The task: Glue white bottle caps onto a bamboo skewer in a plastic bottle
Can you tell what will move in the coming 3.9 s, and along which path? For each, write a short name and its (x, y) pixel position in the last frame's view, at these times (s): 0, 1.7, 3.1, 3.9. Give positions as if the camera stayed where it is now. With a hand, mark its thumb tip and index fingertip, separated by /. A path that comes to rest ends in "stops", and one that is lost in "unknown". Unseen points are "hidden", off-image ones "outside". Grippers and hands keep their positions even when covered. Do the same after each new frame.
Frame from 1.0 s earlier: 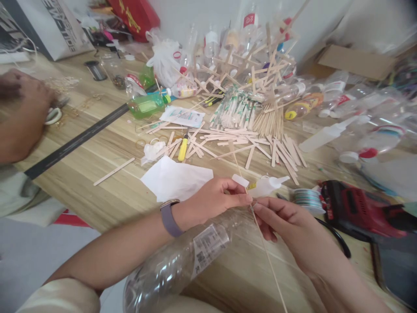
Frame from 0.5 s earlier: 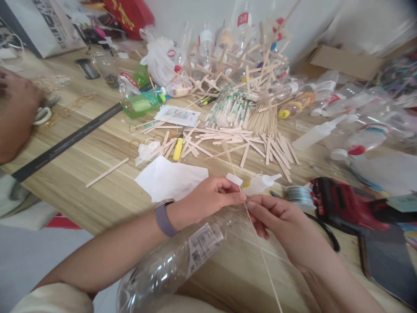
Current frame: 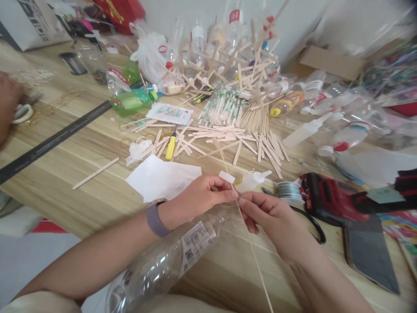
right hand: (235, 199)/(241, 216) (279, 179)/(280, 172) (235, 197)/(238, 212) (232, 200)/(242, 215)

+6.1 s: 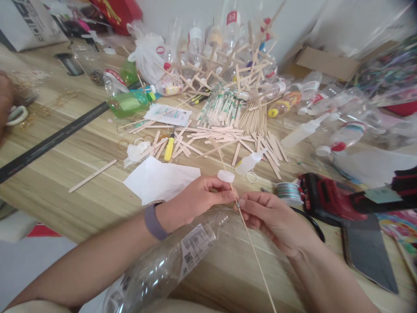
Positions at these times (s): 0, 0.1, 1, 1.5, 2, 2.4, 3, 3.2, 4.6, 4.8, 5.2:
clear plastic bottle: (167, 261) (167, 261) (167, 261) (167, 261) (167, 261) (167, 261) (167, 261) (167, 261) (181, 274) (178, 265) (174, 273)
bamboo skewer with white cap and stick propeller: (243, 219) (243, 219) (244, 219) (244, 218) (243, 221) (235, 220) (259, 228) (255, 228) (240, 194) (259, 186) (306, 166)
left hand: (249, 199)/(234, 203) (250, 198)/(234, 203) (245, 194)/(235, 201) (245, 196)/(235, 203) (234, 184)/(225, 193) (236, 181)/(224, 191) (191, 183)/(179, 209) (187, 198)/(167, 221) outside/(197, 241) (183, 294)/(193, 227) (191, 304)/(190, 229)
right hand: (234, 204)/(241, 214) (234, 204)/(241, 214) (235, 201)/(242, 214) (234, 201)/(240, 213) (247, 182)/(257, 210) (229, 151)/(227, 160) (238, 136)/(240, 139) (237, 134)/(239, 137) (196, 85)/(186, 115) unknown

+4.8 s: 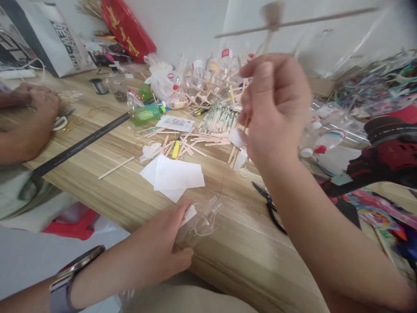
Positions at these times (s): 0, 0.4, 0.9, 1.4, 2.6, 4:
clear plastic bottle: (182, 233) (179, 240) (179, 245) (214, 209) (213, 193) (211, 193)
bamboo skewer with white cap and stick propeller: (233, 155) (275, 154) (273, 161) (248, 182) (240, 177) hidden
left hand: (187, 249)/(195, 204) (192, 256)/(192, 208) (207, 257)/(206, 209) (233, 183)/(235, 204) (224, 167)/(228, 191) (223, 167)/(227, 192)
right hand: (261, 63)/(242, 75) (339, 105)/(326, 105) (321, 119)/(314, 118) (286, 145)/(290, 143) (269, 151)/(273, 148) unknown

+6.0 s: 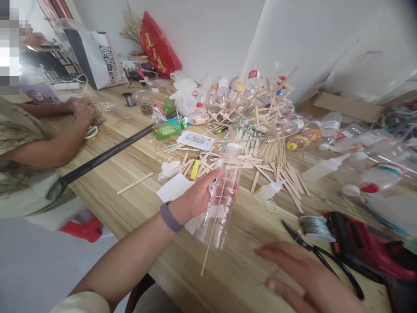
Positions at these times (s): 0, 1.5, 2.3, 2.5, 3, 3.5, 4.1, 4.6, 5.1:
clear plastic bottle: (220, 202) (222, 210) (224, 219) (220, 226) (217, 234) (218, 239) (221, 234) (216, 212) (205, 200)
bamboo skewer with white cap and stick propeller: (217, 213) (221, 223) (219, 234) (214, 240) (211, 244) (215, 247) (219, 253) (215, 233) (206, 207)
left hand: (221, 168)/(234, 178) (245, 190)/(246, 189) (245, 192)/(249, 203) (240, 190)/(252, 222) (237, 193)/(253, 232) (250, 208)/(253, 232) (260, 215)/(253, 229) (241, 181)/(242, 198) (237, 189)/(221, 185)
right hand: (265, 263)/(255, 245) (264, 159)/(245, 164) (268, 168)/(248, 169) (279, 169)/(244, 168) (272, 170)/(245, 167) (260, 172)/(249, 177) (258, 169)/(252, 180) (267, 266)/(241, 270) (301, 286)/(270, 287)

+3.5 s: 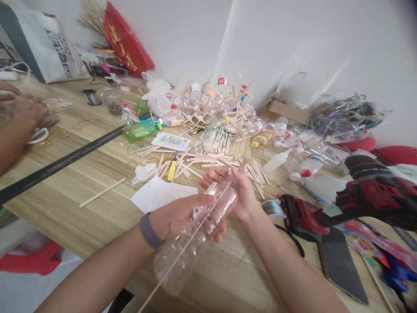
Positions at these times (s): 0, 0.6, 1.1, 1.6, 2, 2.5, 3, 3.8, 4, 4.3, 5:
clear plastic bottle: (194, 233) (197, 228) (192, 209) (182, 199) (185, 199) (193, 199) (202, 198) (225, 192) (226, 191) (225, 195) (224, 195)
bamboo skewer with white cap and stick propeller: (190, 240) (194, 245) (190, 227) (183, 206) (185, 207) (190, 205) (201, 203) (224, 205) (227, 204) (226, 207) (224, 212)
left hand: (219, 199)/(223, 220) (227, 204)/(223, 217) (211, 176)/(214, 192) (210, 185)/(197, 183) (206, 182)/(195, 178) (182, 236)/(174, 246) (193, 235)/(187, 250) (222, 237)/(221, 251) (226, 240)/(225, 252) (229, 256)/(229, 262) (135, 162)/(131, 160)
right hand: (227, 167)/(219, 172) (225, 165)/(221, 175) (234, 246)/(216, 256) (260, 256)/(240, 265) (252, 259)/(240, 270) (247, 257)/(235, 251) (247, 255)/(235, 252) (244, 253)/(232, 254) (234, 241)/(219, 243) (226, 234)/(222, 243) (224, 237)/(216, 236)

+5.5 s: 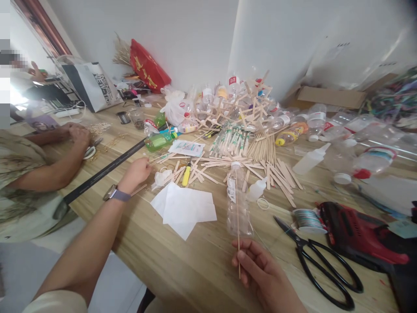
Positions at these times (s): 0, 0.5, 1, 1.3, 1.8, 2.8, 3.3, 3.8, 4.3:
clear plastic bottle: (238, 202) (233, 200) (228, 198) (225, 198) (223, 198) (223, 200) (226, 203) (225, 203) (232, 199)
bamboo skewer with white cap and stick propeller: (238, 219) (234, 218) (226, 213) (223, 213) (219, 211) (219, 212) (224, 214) (223, 218) (231, 214)
yellow rubber band: hidden hidden hidden (218, 255) (212, 253) (210, 252) (214, 255) (216, 257) (214, 272)
left hand: (148, 166)/(150, 166) (179, 199)/(178, 204) (218, 256)/(219, 264) (222, 263)/(219, 262) (215, 254)/(215, 252) (213, 252)/(217, 252) (213, 252)/(218, 253) (212, 256)/(216, 247) (211, 290)/(217, 280)
right hand: (238, 247)/(232, 245) (231, 247)/(230, 253) (219, 240)/(219, 248) (214, 243)/(215, 250) (216, 247)/(220, 261) (223, 244)/(224, 254) (213, 264)/(210, 274) (205, 256)/(214, 274) (213, 246)/(220, 264)

